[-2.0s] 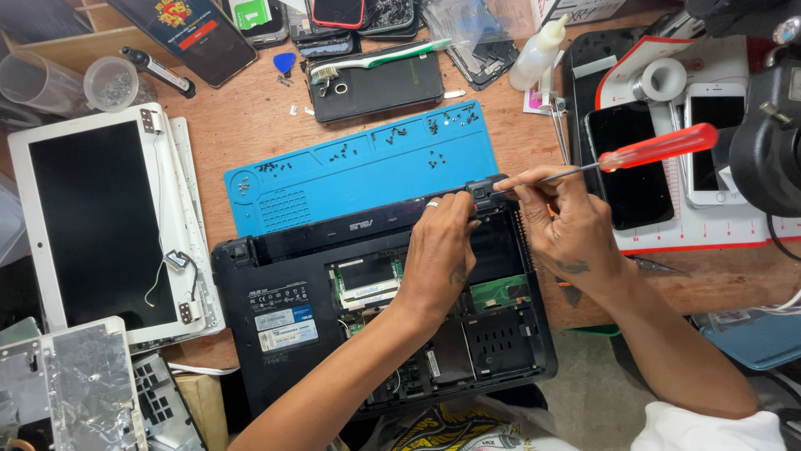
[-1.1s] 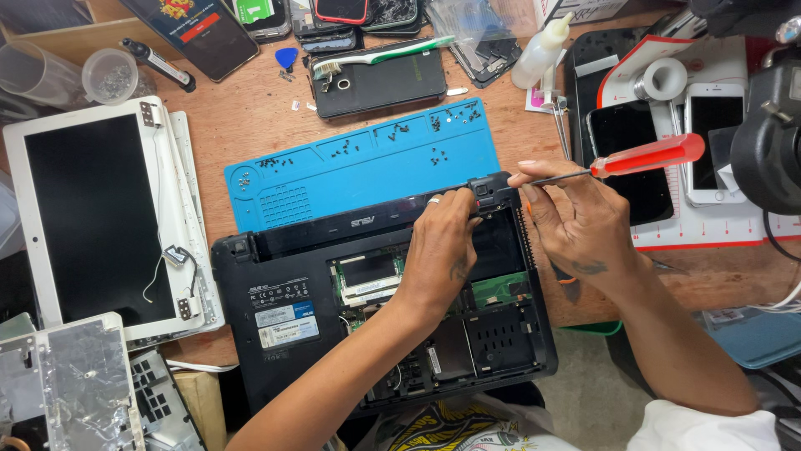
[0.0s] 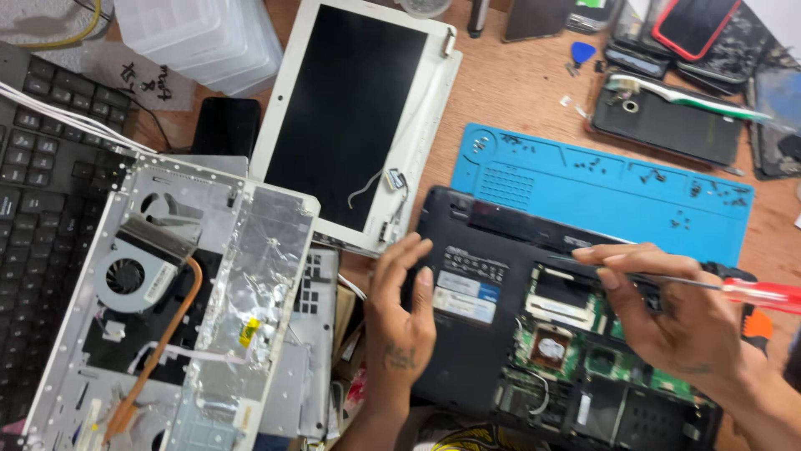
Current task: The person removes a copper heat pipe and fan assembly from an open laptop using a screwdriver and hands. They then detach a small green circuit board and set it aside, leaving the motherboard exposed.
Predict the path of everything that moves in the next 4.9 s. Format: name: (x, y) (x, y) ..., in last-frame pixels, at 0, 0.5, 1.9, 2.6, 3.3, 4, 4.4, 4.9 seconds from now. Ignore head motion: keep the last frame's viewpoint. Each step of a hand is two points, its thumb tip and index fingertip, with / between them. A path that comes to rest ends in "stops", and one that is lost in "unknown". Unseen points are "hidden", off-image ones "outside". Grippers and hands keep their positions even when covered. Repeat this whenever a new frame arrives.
red-handled screwdriver: (726, 289) (583, 236) (520, 126) (729, 330) outside (755, 383) (756, 364) (769, 355)
black ASUS laptop with exposed motherboard: (569, 332) (569, 332) (569, 332) (569, 332) (569, 332) (569, 347) (573, 355) (578, 365)
left hand: (426, 268)/(429, 245) (416, 276)/(424, 259) (350, 299)/(369, 253) (314, 388)/(360, 319) (365, 442)/(394, 364) (389, 424)/(409, 363) (396, 422)/(411, 358) (405, 427)/(418, 362)
right hand: (611, 276)/(626, 258) (481, 210)/(474, 194) (439, 159)/(442, 140) (660, 356)/(673, 342) (792, 442)/outside (745, 443)/(763, 424) (743, 430)/(758, 413) (757, 411)/(773, 411)

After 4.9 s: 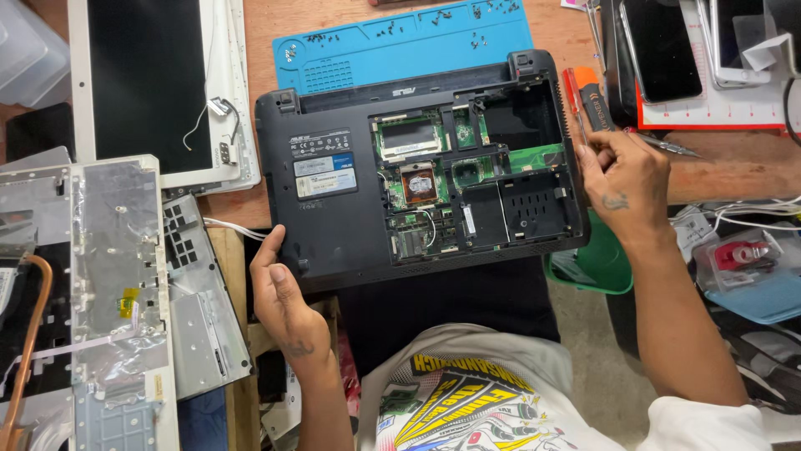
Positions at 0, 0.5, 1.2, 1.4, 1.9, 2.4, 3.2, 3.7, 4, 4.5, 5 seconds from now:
black ASUS laptop with exposed motherboard: (421, 172) (426, 163) (435, 157) (434, 155) (434, 162) (435, 166) (435, 167) (436, 168) (434, 162) (432, 159) (421, 170)
left hand: (272, 265)/(281, 227) (300, 253)/(280, 231) (542, 248)/(546, 227) (555, 251)/(563, 217) (566, 249)/(571, 221) (564, 253)/(572, 222) (559, 256)/(568, 228) (559, 262)/(569, 232) (530, 287)/(528, 272) (359, 291)/(351, 287) (283, 295)/(261, 276)
right hand: (581, 150)/(591, 143) (601, 163)/(614, 147) (624, 216)/(626, 214) (603, 246)/(610, 225) (582, 248)/(590, 233) (590, 243)/(593, 232) (592, 242)/(598, 227) (569, 255)/(576, 223) (561, 238)/(563, 215) (565, 235)/(567, 218) (563, 240)/(572, 220)

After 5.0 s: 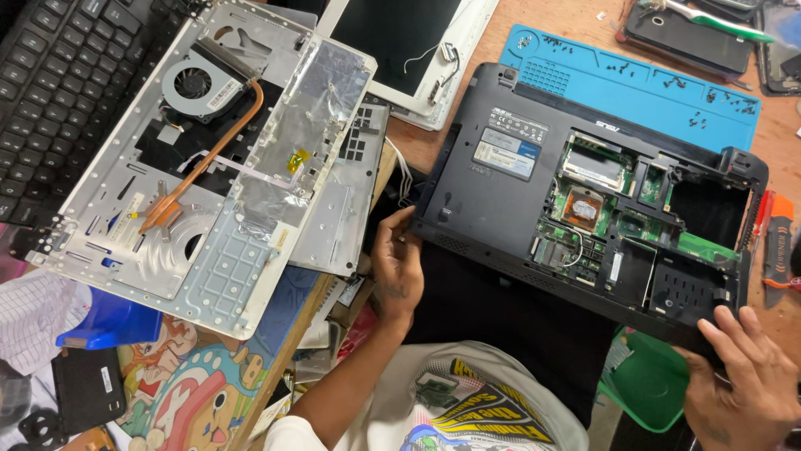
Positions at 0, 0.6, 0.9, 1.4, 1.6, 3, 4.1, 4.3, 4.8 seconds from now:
black ASUS laptop with exposed motherboard: (591, 207) (591, 201) (589, 196) (584, 199) (591, 203) (616, 223) (603, 202) stops
left hand: (418, 232)/(415, 206) (422, 226)/(422, 204) (421, 224)/(420, 206) (421, 221)/(423, 198) (419, 226)/(426, 196) (552, 57)/(502, 55) (658, 44)/(629, 40) (628, 116)/(617, 103) (583, 156)/(579, 146)
right hand: (684, 346)/(709, 333) (681, 348)/(700, 328) (677, 347)/(699, 330) (681, 348)/(705, 330) (682, 348)/(707, 330) (685, 358)/(718, 338) (756, 206)/outside (709, 12)/outside outside

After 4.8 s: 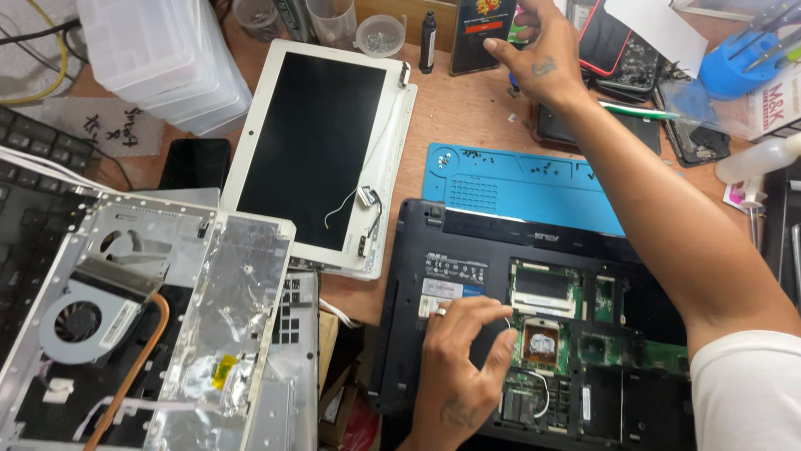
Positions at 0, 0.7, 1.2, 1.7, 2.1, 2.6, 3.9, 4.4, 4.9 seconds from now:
left hand: (511, 333)/(504, 313) (510, 333)/(506, 318) (508, 331)/(504, 315) (460, 335)/(456, 314) (408, 351)/(376, 309) (385, 342)/(367, 306) (373, 328)/(382, 303) (379, 334)/(384, 302) (374, 322)/(379, 298)
right hand: (491, 46)/(516, 3) (483, 44)/(505, 19) (494, 50)/(518, 20) (537, 152)/(545, 117) (442, 230)/(435, 201) (383, 227)/(403, 209) (536, 264)/(529, 227) (718, 390)/(738, 357) (711, 394)/(734, 356)

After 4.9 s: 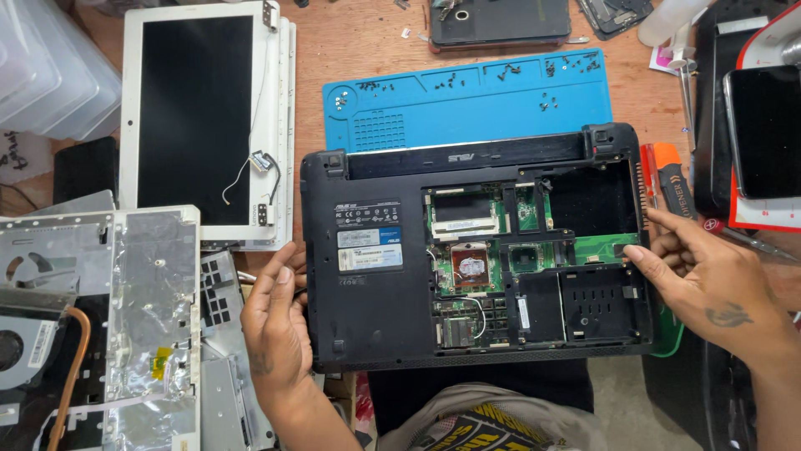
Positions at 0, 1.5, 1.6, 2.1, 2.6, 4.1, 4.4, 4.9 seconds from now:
left hand: (287, 271)/(296, 246) (290, 289)/(309, 267) (290, 288)/(309, 266) (287, 292)/(302, 267) (289, 294)/(300, 269) (293, 338)/(295, 303) (284, 353)/(292, 312) (349, 368)/(320, 343)
right hand: (634, 254)/(657, 212) (644, 239)/(650, 206) (642, 240)/(650, 208) (574, 384)/(582, 309) (554, 365)/(555, 331) (567, 361)/(568, 338) stops

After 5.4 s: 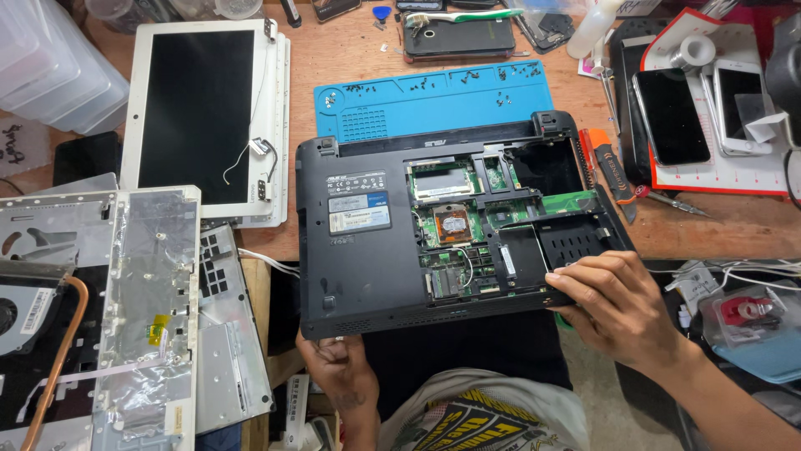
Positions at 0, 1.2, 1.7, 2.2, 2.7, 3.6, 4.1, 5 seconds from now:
left hand: (353, 324)/(321, 310) (352, 331)/(305, 303) (352, 330)/(315, 301) (355, 325)/(315, 298) (356, 325)/(312, 298) (346, 307)/(323, 296) (341, 303)/(314, 290) (309, 324)/(316, 312)
right hand: (551, 308)/(550, 278) (526, 308)/(531, 281) (596, 187)/(606, 156) (549, 157)/(551, 101) (554, 150)/(550, 106) (560, 152)/(545, 110) (566, 127)/(558, 92) (582, 145)/(572, 108)

